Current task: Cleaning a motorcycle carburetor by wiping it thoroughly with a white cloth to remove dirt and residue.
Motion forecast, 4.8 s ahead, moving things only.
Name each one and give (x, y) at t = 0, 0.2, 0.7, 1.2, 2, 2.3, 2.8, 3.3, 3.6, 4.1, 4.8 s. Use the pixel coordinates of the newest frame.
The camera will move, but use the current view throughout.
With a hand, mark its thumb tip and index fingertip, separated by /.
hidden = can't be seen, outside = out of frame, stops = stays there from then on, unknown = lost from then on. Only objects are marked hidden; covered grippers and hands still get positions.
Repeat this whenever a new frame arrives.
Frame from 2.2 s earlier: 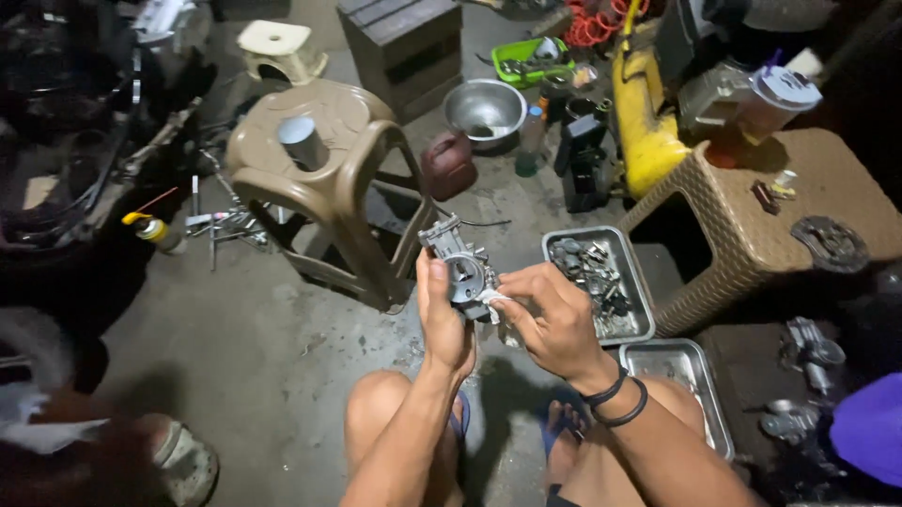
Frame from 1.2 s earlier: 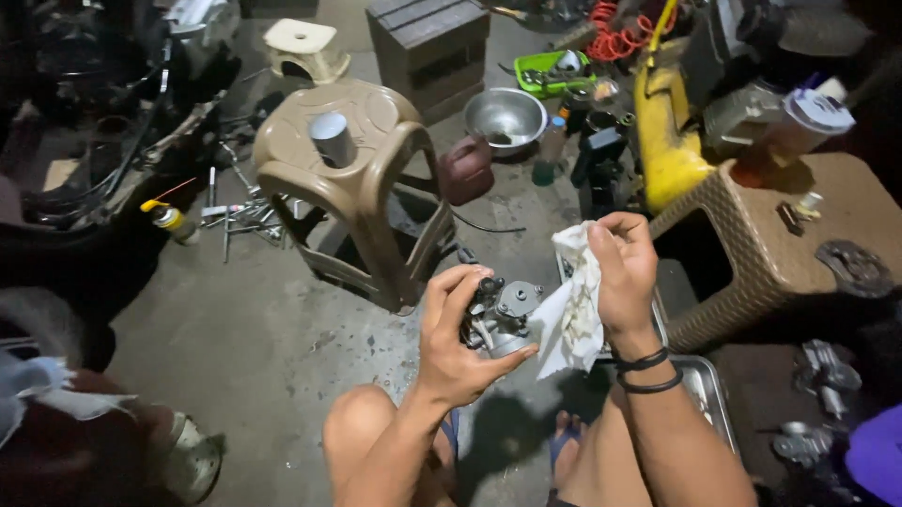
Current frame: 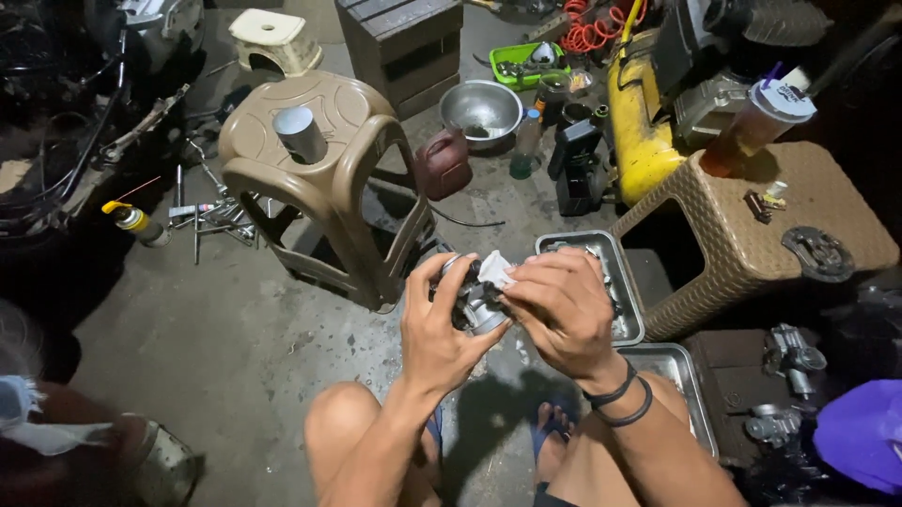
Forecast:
white cloth: (496, 272) (507, 285) (507, 275) (510, 272) (511, 301) (513, 298) (512, 298) (518, 274) (530, 298) (497, 280) (509, 293)
left hand: (508, 317)/(472, 256) (503, 313)/(474, 259) (510, 316)/(478, 261) (510, 314)/(475, 262) (506, 316)/(473, 262) (505, 320)/(472, 262) (505, 316)/(472, 264) (513, 314)/(469, 262) (501, 301)/(445, 262) (501, 302)/(464, 266) (504, 310)/(457, 261)
right hand: (501, 293)/(504, 290) (518, 285)/(519, 272) (515, 299)/(512, 271) (517, 299)/(509, 282) (511, 293)/(510, 276) (511, 295)/(508, 278) (508, 296)/(507, 280) (513, 297)/(517, 288) (551, 289)/(561, 276) (496, 293)/(504, 286) (516, 306)/(519, 297)

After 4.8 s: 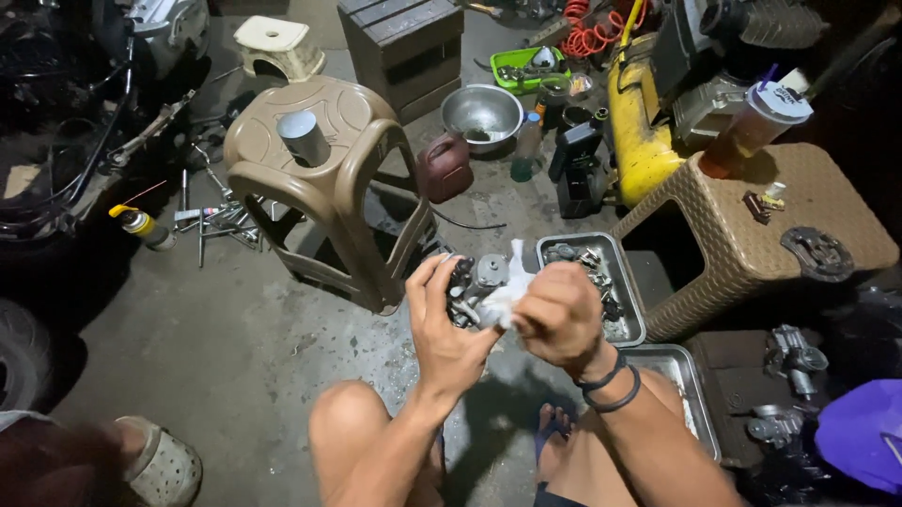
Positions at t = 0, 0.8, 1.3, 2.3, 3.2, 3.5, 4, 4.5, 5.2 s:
silver metal carburetor: (475, 289) (482, 297) (479, 298) (468, 348) (461, 297) (469, 307) (475, 301) (482, 301) (492, 304)
white cloth: (507, 292) (523, 346) (526, 344) (515, 375) (516, 385) (517, 374) (517, 339) (541, 360) (537, 351)
left hand: (503, 309)/(457, 260) (512, 313)/(478, 266) (510, 320)/(493, 271) (475, 394)/(489, 315) (486, 302)/(497, 302) (494, 320)/(475, 299) (512, 323)/(456, 264) (508, 315)/(481, 271) (506, 323)/(491, 270)
right hand: (514, 305)/(517, 295) (525, 274)/(523, 272) (526, 275)/(522, 274) (507, 341)/(495, 345) (522, 291)/(520, 293) (511, 290)/(503, 267) (530, 287)/(530, 282) (531, 285)/(535, 283) (538, 290)/(549, 278)

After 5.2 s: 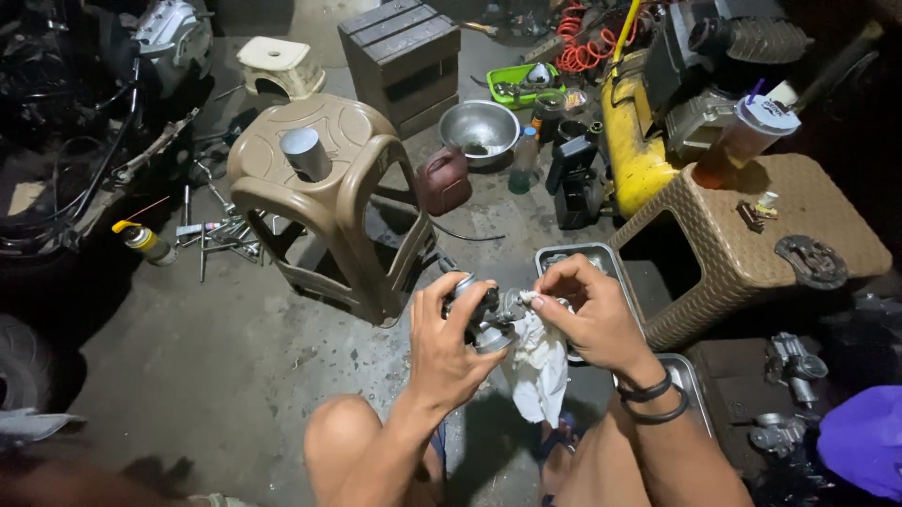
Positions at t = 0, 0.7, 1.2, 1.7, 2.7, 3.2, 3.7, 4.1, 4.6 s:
silver metal carburetor: (492, 314) (490, 311) (492, 314) (485, 307) (465, 300) (463, 298) (466, 290) (473, 293) (480, 297)
white cloth: (537, 361) (544, 351) (550, 352) (556, 326) (554, 302) (511, 335) (503, 278) (538, 364) (527, 364)
left hand: (506, 332)/(490, 281) (503, 336)/(490, 281) (501, 343)/(493, 285) (519, 335)/(475, 267) (446, 297)/(454, 272) (467, 292)/(439, 263) (492, 305)/(453, 265) (500, 312)/(463, 268) (511, 324)/(470, 268)
right hand: (537, 300)/(547, 288) (538, 300)/(538, 287) (533, 302)/(540, 294) (582, 247)/(581, 227) (612, 237)/(589, 228) (516, 293)/(512, 283) (498, 301)/(488, 299) (505, 302)/(498, 295) (505, 305)/(508, 304)

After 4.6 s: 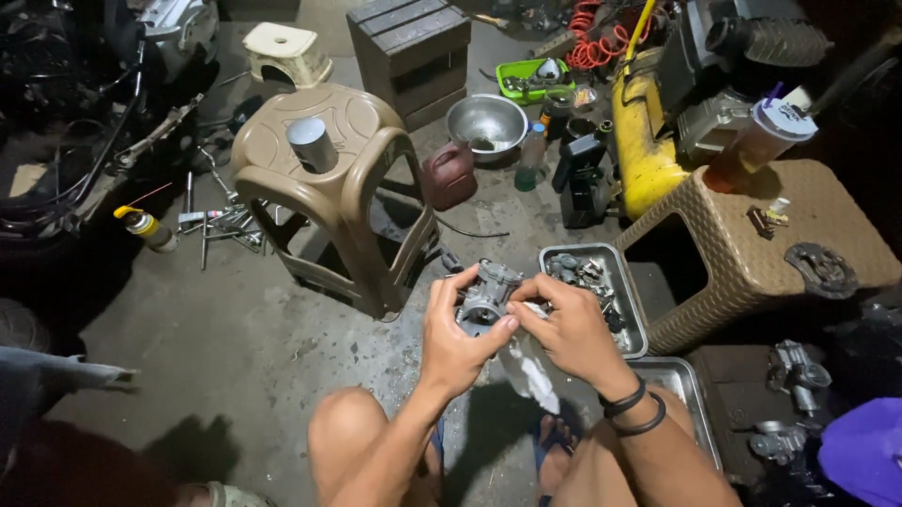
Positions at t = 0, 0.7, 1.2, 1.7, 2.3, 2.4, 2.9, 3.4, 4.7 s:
silver metal carburetor: (486, 297) (478, 287) (467, 288) (472, 296) (477, 300) (480, 303) (483, 304) (479, 301) (475, 301)
white cloth: (531, 366) (515, 364) (542, 337) (518, 350) (526, 367) (524, 367) (537, 384) (538, 386) (512, 338)
left hand: (517, 326)/(477, 266) (506, 309)/(468, 264) (438, 267)/(459, 265) (448, 288)/(458, 277) (460, 285)/(473, 279) (470, 291)/(472, 281) (481, 300)/(468, 277) (455, 290)/(467, 277) (456, 297)/(462, 275)
right hand: (511, 305)/(515, 305) (508, 291)/(512, 288) (557, 259)/(559, 250) (510, 297)/(506, 288) (504, 311)/(497, 298) (507, 309)/(503, 300) (510, 304)/(515, 309) (525, 295)/(526, 299) (510, 298)/(512, 293)

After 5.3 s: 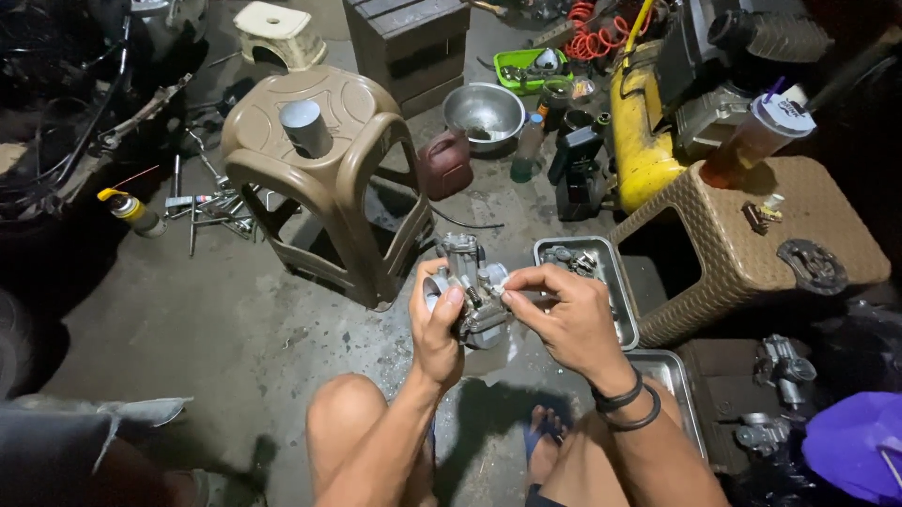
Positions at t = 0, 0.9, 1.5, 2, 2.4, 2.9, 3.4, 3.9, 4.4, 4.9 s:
silver metal carburetor: (471, 292) (488, 298) (485, 293) (477, 287) (481, 286) (478, 286) (475, 288) (464, 290) (456, 312) (468, 304)
white cloth: (500, 292) (520, 346) (522, 347) (515, 333) (506, 334) (513, 333) (543, 331) (537, 312) (546, 332) (556, 279)
left hand: (463, 291)/(463, 269) (487, 293)/(482, 278) (477, 292)/(470, 276) (454, 272)/(461, 269) (465, 271)/(467, 274) (464, 269)/(465, 269) (438, 266)/(467, 266) (418, 264)/(474, 253) (411, 282)/(491, 275) (430, 275)/(459, 271)
right hand: (508, 292)/(511, 289) (520, 272)/(525, 266) (511, 270)/(528, 258) (501, 268)/(518, 249) (502, 251)/(513, 240) (501, 264)/(509, 241) (572, 241)/(567, 235) (557, 270)/(568, 258) (584, 263)/(616, 229) (619, 265)/(634, 233)

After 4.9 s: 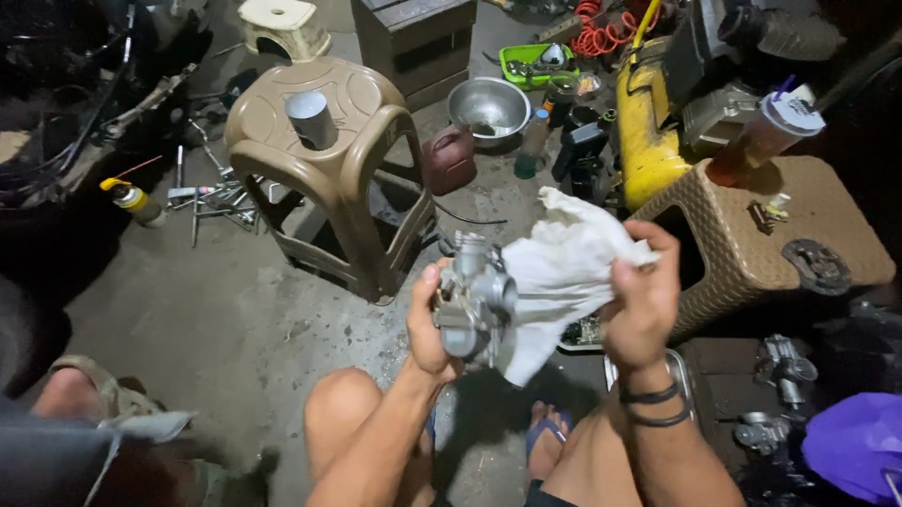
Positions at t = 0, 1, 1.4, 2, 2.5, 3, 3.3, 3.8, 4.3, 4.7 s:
silver metal carburetor: (472, 299) (489, 309) (527, 311) (487, 289) (498, 281) (466, 267) (468, 272) (473, 279) (485, 286) (497, 294)
white cloth: (561, 275) (532, 327) (548, 349) (551, 259) (547, 334) (553, 263) (533, 255) (527, 273) (551, 280) (555, 283)
left hand: (434, 269)/(463, 265) (466, 276)/(474, 283) (530, 353)/(512, 309) (468, 263)/(472, 256) (512, 310)/(470, 244) (458, 258)/(447, 242) (456, 251)/(456, 246) (462, 253)/(470, 251) (481, 271)/(473, 248) (487, 283)/(484, 252)
right hand: (625, 261)/(640, 229) (522, 314)/(525, 259) (554, 286)/(551, 239) (518, 305)/(524, 257) (543, 276)/(534, 237) (526, 298)/(537, 266) (496, 306)/(496, 274) (507, 312)/(491, 318) (580, 272)/(581, 258) (574, 274)/(575, 260)

